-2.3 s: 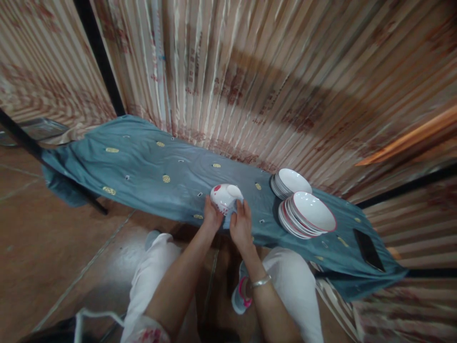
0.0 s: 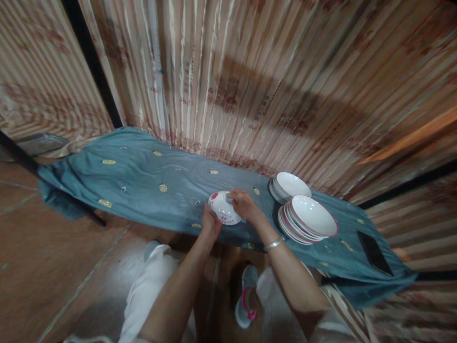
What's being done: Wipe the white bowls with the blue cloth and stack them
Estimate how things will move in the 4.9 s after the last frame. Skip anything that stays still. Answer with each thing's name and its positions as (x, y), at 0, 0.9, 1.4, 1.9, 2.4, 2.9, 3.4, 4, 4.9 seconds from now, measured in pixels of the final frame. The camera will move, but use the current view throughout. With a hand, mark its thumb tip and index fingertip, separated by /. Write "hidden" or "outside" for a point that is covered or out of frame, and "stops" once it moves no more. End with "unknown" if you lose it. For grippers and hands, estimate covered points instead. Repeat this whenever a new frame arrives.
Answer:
small light blue cloth: (230, 199) (234, 197) (215, 205) (227, 198) (232, 198) (234, 216) (229, 218) (214, 205) (230, 196)
right hand: (235, 201)/(225, 200) (240, 198)/(231, 194) (215, 207)/(211, 203) (221, 190)/(219, 195) (234, 188)/(228, 192) (242, 206)/(240, 200) (230, 223)/(233, 207) (215, 208)/(212, 200) (224, 188)/(225, 193)

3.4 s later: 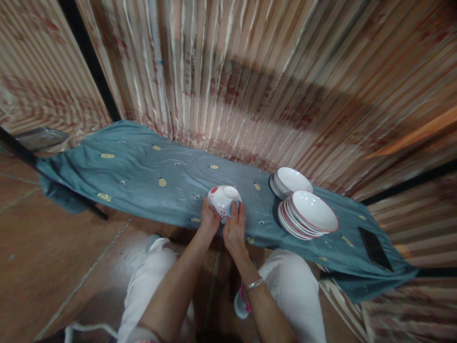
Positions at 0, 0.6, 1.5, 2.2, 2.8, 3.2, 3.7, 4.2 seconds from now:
white bowl with red pattern: (224, 201) (226, 200) (225, 202) (224, 201) (225, 200) (228, 194) (244, 188) (233, 195)
small light blue cloth: (228, 212) (213, 200) (230, 191) (237, 211) (225, 209) (231, 202) (250, 210) hidden
left hand: (207, 198)/(216, 191) (207, 199)/(218, 192) (207, 198)/(217, 192) (207, 198)/(216, 191) (207, 199)/(218, 192) (217, 194)/(226, 195) (226, 195)/(227, 194) (219, 192)/(219, 190)
right hand: (229, 217)/(233, 201) (214, 202)/(212, 195) (224, 182)/(225, 188) (243, 197)/(239, 194) (225, 221)/(225, 205) (233, 214)/(228, 197) (258, 195)/(257, 184) unknown

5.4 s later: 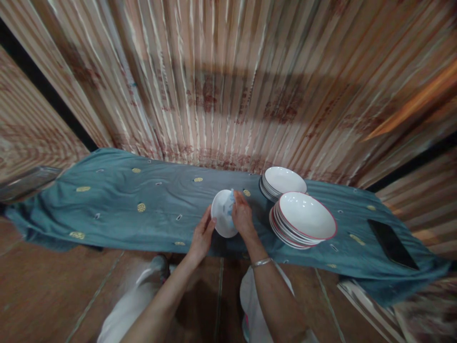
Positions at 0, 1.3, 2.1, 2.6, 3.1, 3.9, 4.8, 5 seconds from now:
white bowl with red pattern: (226, 212) (223, 211) (220, 210) (219, 211) (233, 220) (311, 207) (307, 208) (309, 211)
small light blue cloth: (229, 205) (213, 230) (241, 209) (241, 228) (262, 249) (344, 238) (356, 239) (373, 283)
left hand: (216, 217)/(214, 207) (207, 212)/(207, 207) (206, 210)/(207, 205) (203, 211)/(205, 208) (206, 216)/(211, 216) (291, 202)/(294, 203) (279, 199)/(271, 187) (274, 204)/(266, 192)
right hand: (237, 204)/(232, 191) (220, 233)/(207, 234) (246, 215)/(237, 208) (237, 212)/(234, 216) (259, 227)/(251, 220) (338, 216)/(325, 201) (345, 221)/(339, 210) (352, 245)/(332, 229)

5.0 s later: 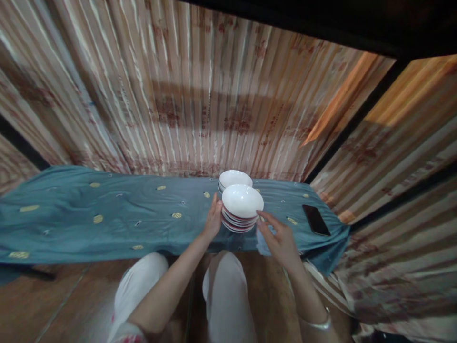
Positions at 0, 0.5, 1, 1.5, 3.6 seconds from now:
small light blue cloth: (264, 242) (187, 231) (179, 217) (184, 216) (177, 222)
black smartphone: (316, 220) (316, 220) (316, 220) (316, 220) (168, 247)
left hand: (219, 201)/(216, 193) (172, 216)/(181, 214) (177, 223)/(175, 212) (180, 220)/(175, 211) (150, 246)/(170, 239)
right hand: (256, 220)/(253, 213) (189, 207)/(184, 213) (183, 208)/(188, 201) (220, 255)/(214, 252) (160, 272)/(177, 244)

